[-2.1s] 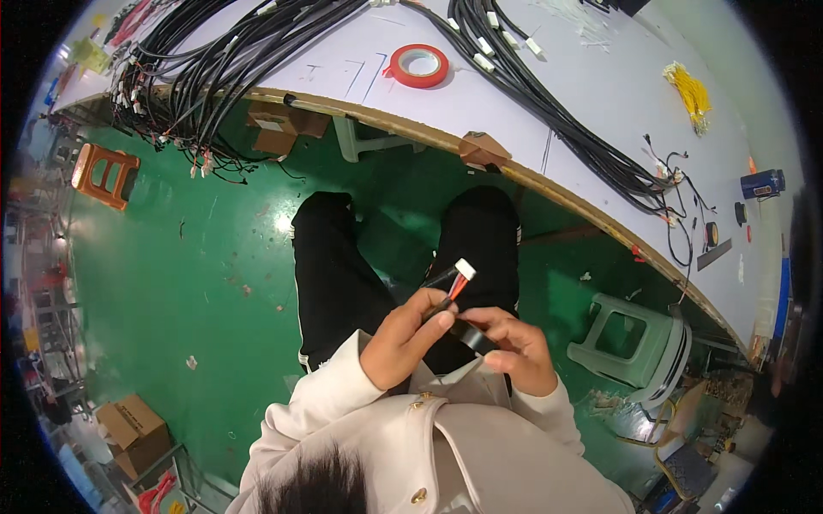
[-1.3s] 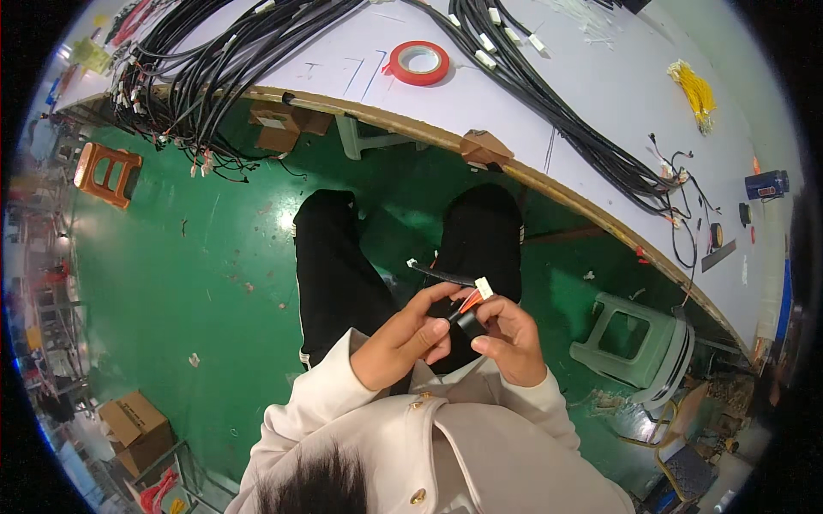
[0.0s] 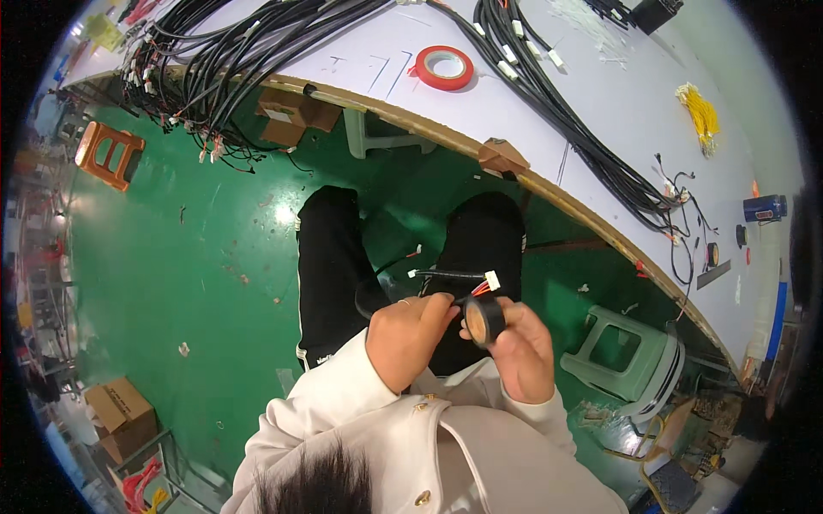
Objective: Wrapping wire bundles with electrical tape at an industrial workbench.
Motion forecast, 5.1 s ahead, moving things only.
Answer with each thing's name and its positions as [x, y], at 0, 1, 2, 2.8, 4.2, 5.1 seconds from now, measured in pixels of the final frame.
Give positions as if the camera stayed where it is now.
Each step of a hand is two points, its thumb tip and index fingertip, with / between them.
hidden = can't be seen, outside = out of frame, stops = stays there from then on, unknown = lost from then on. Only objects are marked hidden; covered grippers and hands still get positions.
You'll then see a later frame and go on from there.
black electrical tape roll: [484, 320] [467, 329] hidden [641, 174] [597, 119] [597, 119]
black cable harness with white connectors: [460, 299] [451, 310] [454, 319] [414, 264] [458, 303] [466, 298]
left hand: [451, 312]/[447, 300] [439, 315]/[436, 315] [442, 324]/[440, 326] [403, 261]/[429, 270] [444, 317]/[457, 307] [457, 316]/[451, 294]
right hand: [502, 342]/[491, 327] [461, 344]/[451, 313] [451, 334]/[444, 308] [622, 139]/[624, 135] [494, 279]/[479, 266] [511, 278]/[496, 273]

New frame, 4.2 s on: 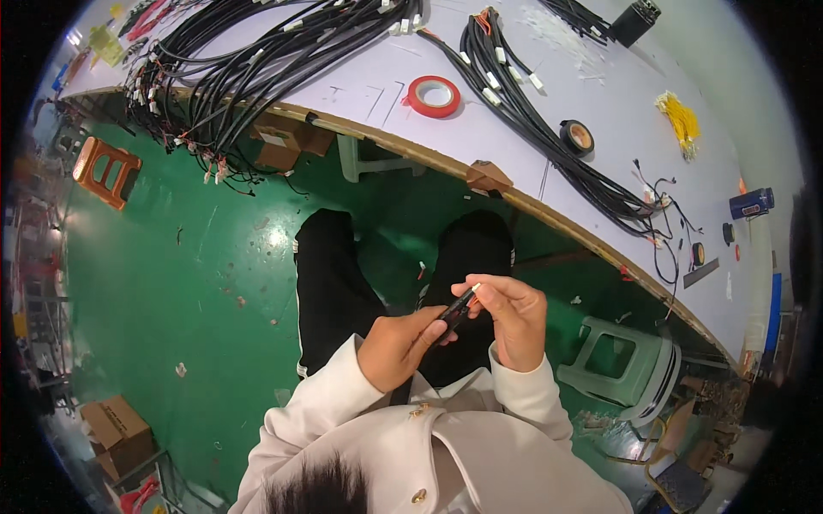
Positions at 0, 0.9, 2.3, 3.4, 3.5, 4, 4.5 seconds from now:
red tape roll: [433, 95] [433, 95] [455, 293] [473, 345] [471, 346] [461, 340] [454, 290]
black cable harness with white connectors: [453, 312] [460, 308] [459, 316] [463, 308] [464, 305] [450, 304] [402, 317]
left hand: [441, 325]/[452, 316] [453, 325]/[447, 304] [450, 335]/[429, 265] [439, 338]/[457, 307] [436, 338]/[458, 301] [433, 323]/[425, 305] [419, 332]/[437, 321]
right hand: [485, 288]/[471, 277] [501, 287]/[487, 283] [458, 341]/[455, 268] [457, 377]/[454, 311] [452, 379]/[455, 317] [449, 374]/[454, 315] [510, 358]/[473, 314]

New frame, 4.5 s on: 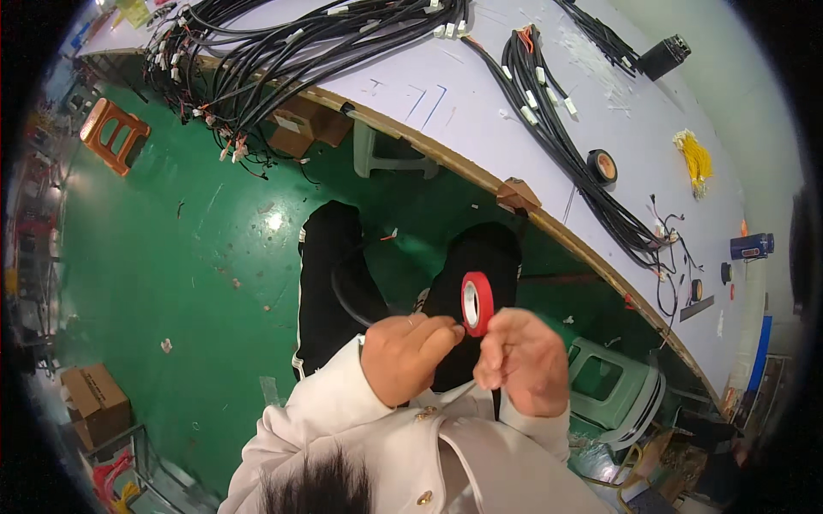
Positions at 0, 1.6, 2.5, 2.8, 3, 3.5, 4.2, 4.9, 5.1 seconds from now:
red tape roll: [477, 303] [447, 338] [438, 173] [433, 124] [430, 95] [440, 95] stops
black cable harness with white connectors: [418, 324] [455, 311] [378, 229] [417, 260] [393, 243] [411, 240] [464, 303] [452, 318] [446, 306]
white zip tie: hidden hidden hidden hidden hidden hidden [461, 284] [445, 309] [462, 333]
left hand: [433, 340]/[454, 331] [431, 324]/[427, 319] [368, 244]/[362, 233] [414, 277]/[420, 250] [401, 265]/[403, 244] [400, 251]/[420, 233] [446, 310]/[448, 265] [439, 327]/[450, 313] [434, 320]/[444, 305]
right hand: [528, 375]/[491, 328] [441, 331]/[447, 298] [452, 334]/[456, 319] [445, 98]/[452, 93] [444, 109]/[445, 87] [514, 122]/[511, 111] [486, 289]/[478, 264] [463, 330]/[456, 330] [478, 334]/[463, 328]

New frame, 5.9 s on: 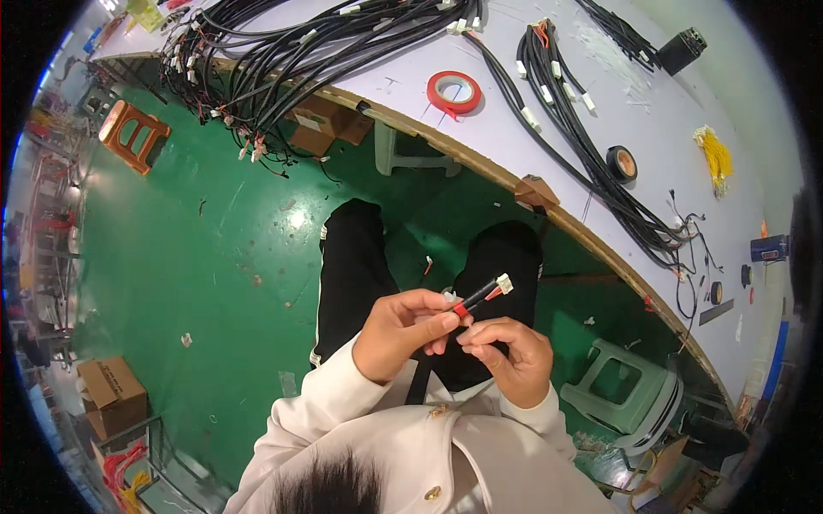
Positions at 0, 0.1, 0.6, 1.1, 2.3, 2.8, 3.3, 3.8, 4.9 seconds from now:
black cable harness with white connectors: [463, 308] [460, 307] [465, 312] [468, 309] [475, 360] [473, 364] [476, 362] [460, 349] [379, 269]
white zip tie: [464, 324] [465, 322] [470, 331] [470, 325] [475, 340] [477, 350] [478, 349] [462, 344] [359, 227]
left hand: [452, 320]/[460, 310] [449, 318]/[455, 306] [452, 324]/[457, 309] [454, 323]/[462, 300] [463, 366]/[471, 358] [462, 369]/[465, 344] [459, 365]/[461, 354] [446, 352]/[460, 336] [375, 252]/[348, 207]
right hand: [471, 349]/[478, 338] [474, 347]/[481, 337] [473, 353]/[478, 346] [472, 343]/[482, 340] [475, 322]/[476, 323] [484, 326]/[486, 326] [480, 322]/[478, 325] [483, 316]/[477, 313] [397, 318]/[385, 278]

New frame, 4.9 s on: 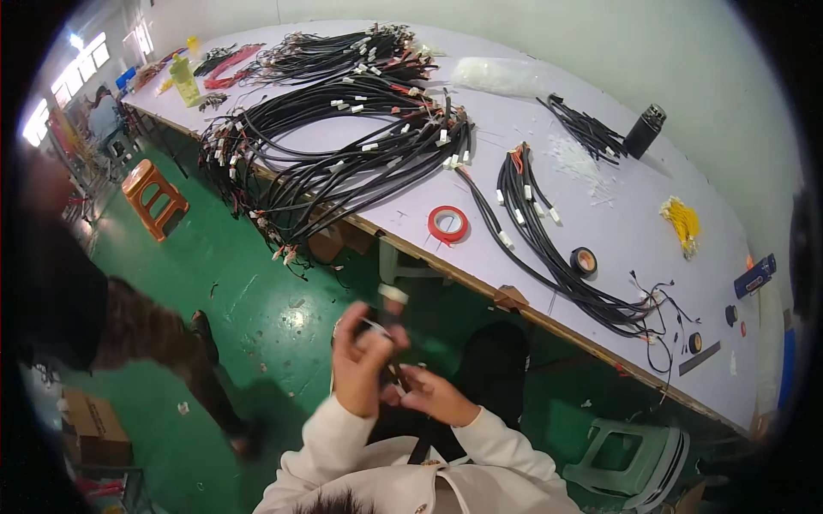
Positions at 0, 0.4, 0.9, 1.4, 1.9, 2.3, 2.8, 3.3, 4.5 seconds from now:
black electrical tape roll: [584, 262] [584, 262] [584, 262] [584, 262] [603, 257] [469, 420] [464, 421] [469, 425] [476, 429]
black cable harness with white connectors: [390, 360] [387, 352] [437, 390] [444, 381] [440, 376] [449, 387] [437, 398] [440, 402] [441, 407]
left hand: [389, 345]/[367, 310] [267, 321]/[248, 313] [418, 396]/[423, 392] [437, 381]/[445, 394] [435, 375]/[458, 369] [442, 397]/[450, 371] [451, 419]/[448, 403] [453, 415]/[453, 413] [457, 419]/[457, 416]
right hand: [403, 398]/[394, 368] [501, 377]/[500, 364] [455, 395]/[454, 376] [565, 298]/[573, 279] [604, 265]/[602, 247] [484, 394]/[455, 410] [468, 428]/[463, 386] [463, 438]/[470, 386] [463, 448]/[478, 401]

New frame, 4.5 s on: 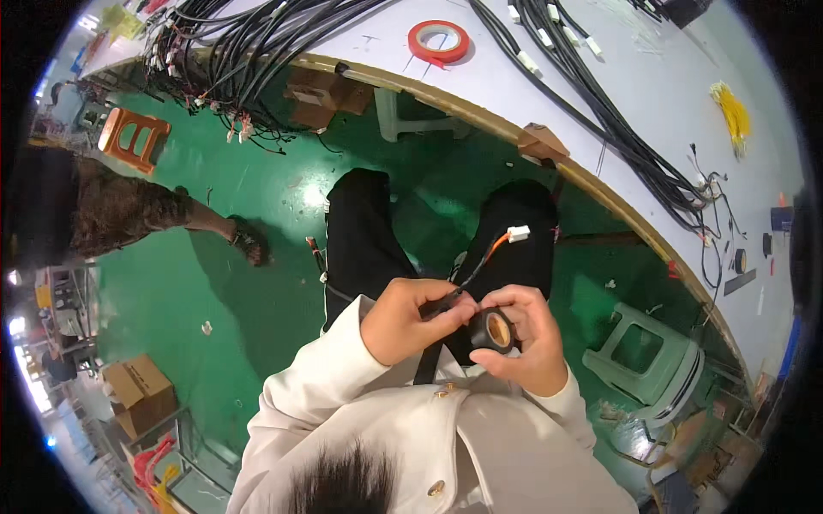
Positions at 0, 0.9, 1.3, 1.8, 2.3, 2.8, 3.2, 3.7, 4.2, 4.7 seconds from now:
black electrical tape roll: [492, 330] [469, 320] [468, 324] [473, 328] [474, 330] [480, 340] [484, 345] [481, 347] [484, 343] [479, 325]
black cable harness with white connectors: [446, 301] [449, 305] [448, 309] [451, 311] [454, 312] [475, 330] [476, 328] [468, 325] [465, 316] [451, 311]
left hand: [467, 318]/[468, 313] [469, 336]/[457, 286] [473, 339]/[463, 290] [472, 338]/[462, 296] [476, 339]/[461, 302] [482, 355]/[479, 319] [484, 354]/[479, 320] [480, 352]/[473, 318] [481, 343]/[471, 316] [479, 339]/[459, 310]
right hand: [475, 360]/[495, 293] [501, 327]/[500, 317] [498, 341]/[500, 324] [502, 335]/[501, 326] [505, 341]/[501, 326] [501, 358]/[484, 319] [497, 353]/[487, 318] [497, 364]/[483, 322] [505, 346]/[494, 315] [505, 338]/[507, 325]

